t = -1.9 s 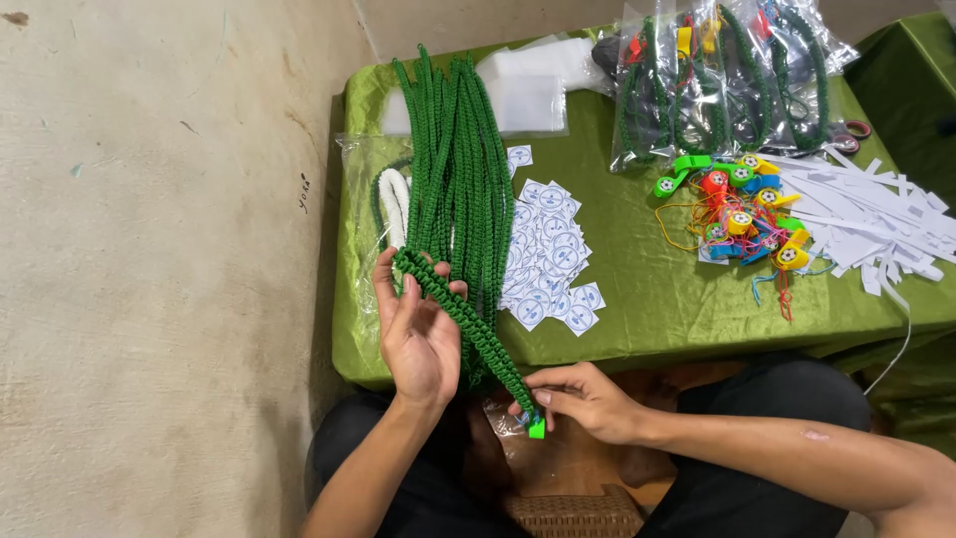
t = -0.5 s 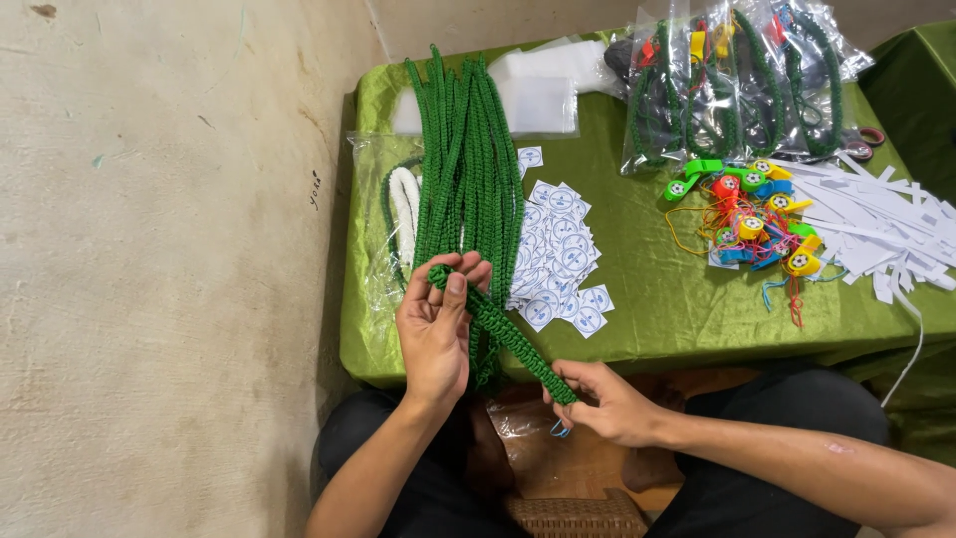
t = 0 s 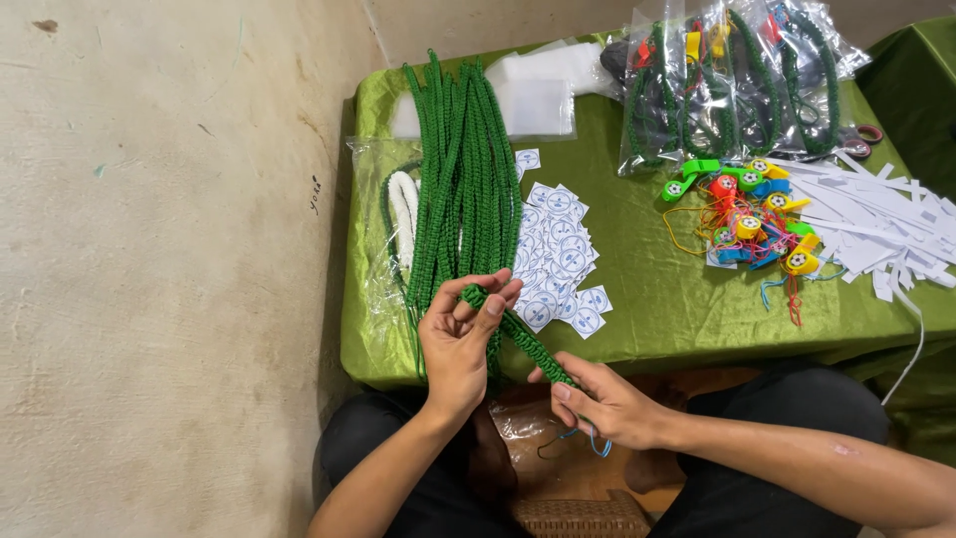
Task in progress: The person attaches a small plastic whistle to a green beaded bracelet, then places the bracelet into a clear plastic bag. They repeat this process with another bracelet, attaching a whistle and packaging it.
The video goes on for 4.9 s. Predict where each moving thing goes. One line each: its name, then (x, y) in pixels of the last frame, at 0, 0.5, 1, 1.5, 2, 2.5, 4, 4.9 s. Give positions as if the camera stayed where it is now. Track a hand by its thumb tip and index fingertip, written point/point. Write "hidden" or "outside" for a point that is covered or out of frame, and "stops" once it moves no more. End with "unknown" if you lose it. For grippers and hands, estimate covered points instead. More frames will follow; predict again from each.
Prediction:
green braided cord loop with whistle: (523, 338) (535, 332) (564, 312) (573, 310) (578, 318) (576, 315) (587, 366) (559, 335)
left hand: (498, 300)/(493, 284) (467, 284)/(496, 265) (502, 301)/(493, 266) (488, 296)/(504, 272) (509, 312)/(512, 279) (507, 308)/(510, 275) (545, 346)/(539, 335) (500, 319)/(488, 305)
right hand: (555, 387)/(532, 382) (568, 370)/(542, 360) (619, 349)/(602, 345) (630, 338)/(616, 324) (628, 338)/(615, 319) (632, 332)/(618, 315) (606, 397)/(592, 381) (601, 377)/(594, 343)

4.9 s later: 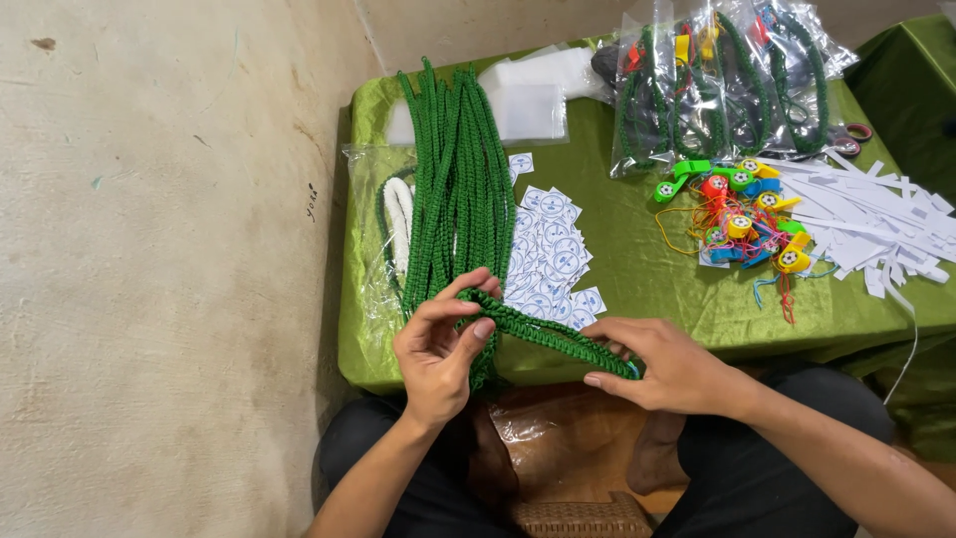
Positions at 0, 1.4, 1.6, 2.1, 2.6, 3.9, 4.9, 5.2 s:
green braided cord loop with whistle: (550, 335) (531, 356) (534, 357) (527, 351) (522, 363) (526, 352) (497, 324) (496, 320)
left hand: (490, 320)/(477, 306) (519, 351)/(497, 307) (510, 346)/(490, 306) (471, 328)/(448, 295) (507, 354)/(485, 317) (496, 318)/(472, 282) (425, 285)/(407, 258) (421, 286)/(401, 259)
right hand: (593, 376)/(586, 342) (558, 389)/(566, 373) (564, 390)/(581, 380) (567, 408)/(574, 399) (557, 418)/(559, 370) (555, 392)/(552, 383) (565, 373)/(578, 400) (565, 361)/(573, 387)

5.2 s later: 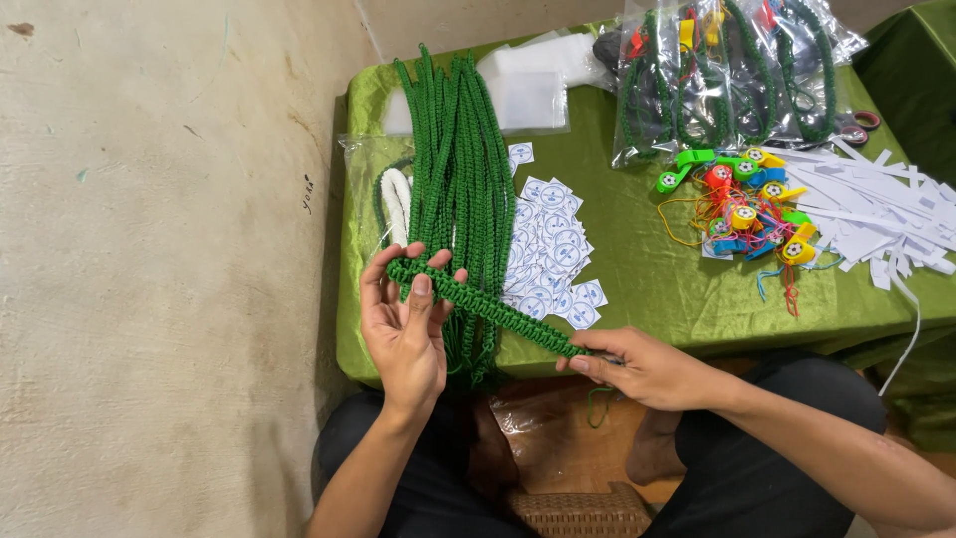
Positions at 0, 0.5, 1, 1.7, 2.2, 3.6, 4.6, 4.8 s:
green braided cord loop with whistle: (496, 312) (504, 305) (507, 306) (544, 290) (547, 289) (741, 155) (752, 200) (686, 231)
clear plastic bag: hidden hidden hidden hidden hidden (516, 98) (632, 138) (612, 208)
left hand: (419, 278)/(399, 250) (428, 279)/(416, 253) (427, 273)/(418, 246) (446, 271)/(442, 247) (449, 273)/(444, 251) (534, 124)/(524, 116) (557, 107)/(604, 114) (541, 145)/(579, 160)
right hand: (567, 353)/(574, 379) (590, 336)/(560, 339) (589, 339)/(578, 347) (638, 308)/(611, 295) (642, 311)/(621, 297) (761, 201)/(728, 198) (685, 215)/(695, 214) (634, 274)/(655, 242)

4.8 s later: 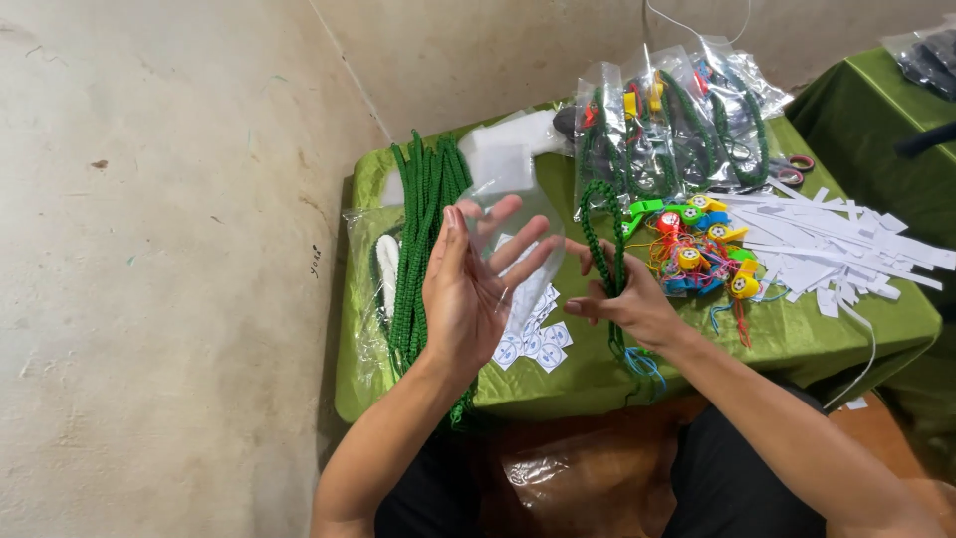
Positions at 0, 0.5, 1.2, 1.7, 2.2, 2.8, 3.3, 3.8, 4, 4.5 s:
green braided cord loop with whistle: (609, 269) (607, 278) (562, 405) (578, 313) (577, 306) (589, 319) (588, 330) (581, 351) (579, 350) (570, 361)
clear plastic bag: (511, 254) (453, 276) (548, 471) (528, 406) (524, 384) (505, 377) (508, 385) (520, 393) (518, 392) (506, 412)
left hand: (449, 211)/(481, 219) (330, 254)/(360, 250) (556, 496)/(540, 470) (534, 382)/(538, 386) (529, 365)/(531, 359) (519, 358)/(515, 346) (525, 368)/(520, 356) (537, 388)/(524, 379) (536, 383)/(527, 369) (551, 396)/(540, 364)
right hand: (569, 309)/(587, 280) (560, 314)/(600, 308) (569, 446)/(569, 436) (558, 366)/(564, 365) (545, 353)/(555, 353) (600, 312)/(594, 327) (596, 325)/(588, 328) (588, 342)/(590, 355) (588, 339)/(593, 355) (572, 352)/(578, 366)

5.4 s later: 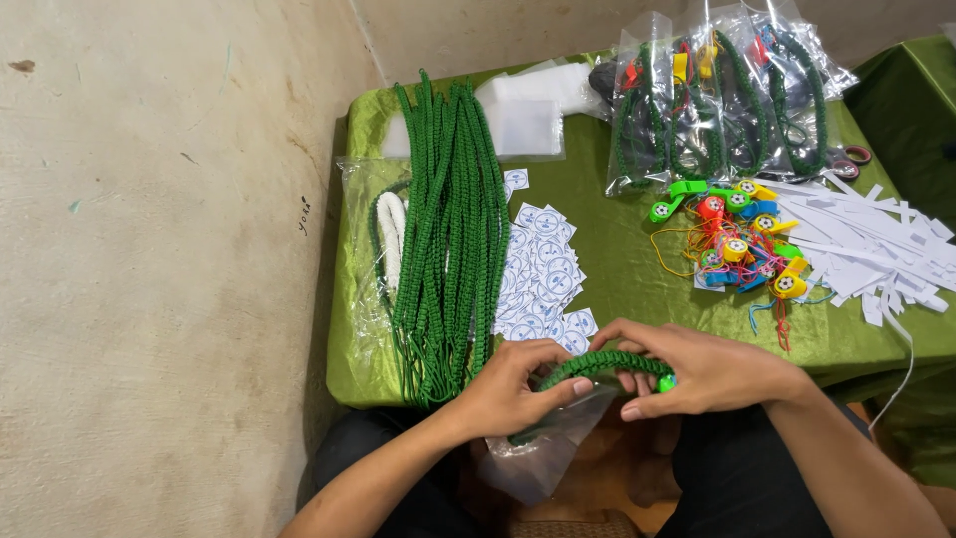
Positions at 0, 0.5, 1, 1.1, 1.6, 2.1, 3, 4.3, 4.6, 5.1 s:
green braided cord loop with whistle: (595, 365) (597, 356) (592, 361) (591, 365) (588, 371) (579, 382) (571, 385) (576, 466) stops
clear plastic bag: (544, 439) (551, 436) (557, 407) (554, 407) (554, 397) (555, 399) (559, 398) (578, 475) stops
left hand: (589, 384)/(577, 382) (588, 379)/(589, 364) (573, 357)/(595, 336) (571, 354)/(594, 332) (563, 344)/(590, 336) (574, 348)/(595, 332) (572, 349)/(580, 327) (562, 347)/(576, 343) (579, 373)/(590, 370) (576, 379)/(587, 376)
right hand: (618, 416)/(590, 359) (631, 359)/(615, 339) (632, 353)/(607, 338) (629, 357)/(604, 335) (653, 343)/(637, 306) (633, 338)/(639, 301) (621, 341)/(614, 312) (611, 474)/(603, 463) (604, 495)/(601, 467) (591, 467)/(597, 470)

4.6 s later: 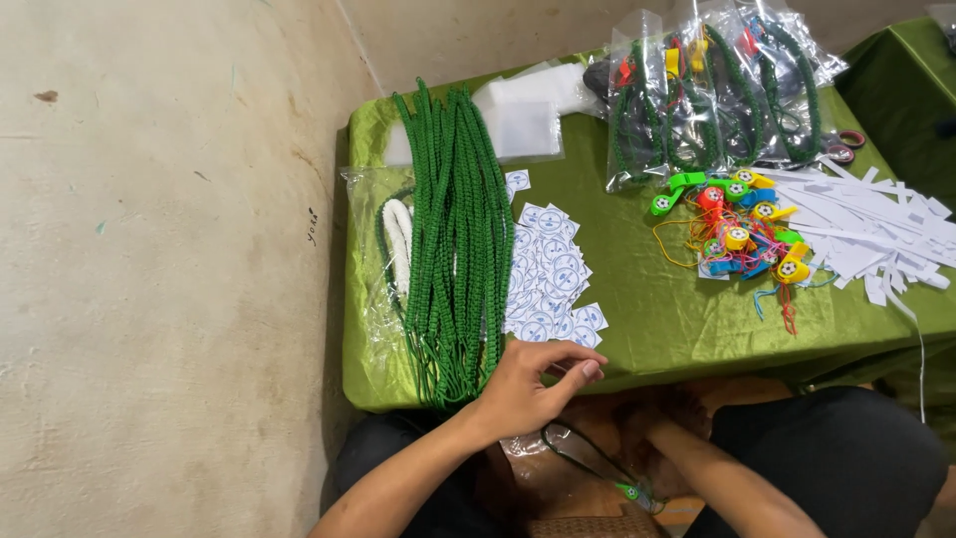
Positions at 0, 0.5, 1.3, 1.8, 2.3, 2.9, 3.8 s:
green braided cord loop with whistle: (592, 460) (590, 460) (599, 500) (595, 462) (589, 360) (578, 364) (571, 365)
clear plastic bag: (595, 469) (590, 466) (614, 503) (599, 452) (587, 356) (573, 363) (572, 362)
left hand: (596, 367)/(606, 364) (594, 373)/(604, 370) (611, 442)/(626, 384) (608, 451)/(605, 434) (588, 370)/(591, 346) (600, 380)/(592, 354) (600, 393)/(585, 374)
right hand: (623, 490)/(617, 462) (607, 463)/(614, 466) (637, 500)/(633, 486) (602, 421)/(605, 402) (665, 318)/(627, 276) (607, 325)/(574, 287) (628, 189)/(614, 178)

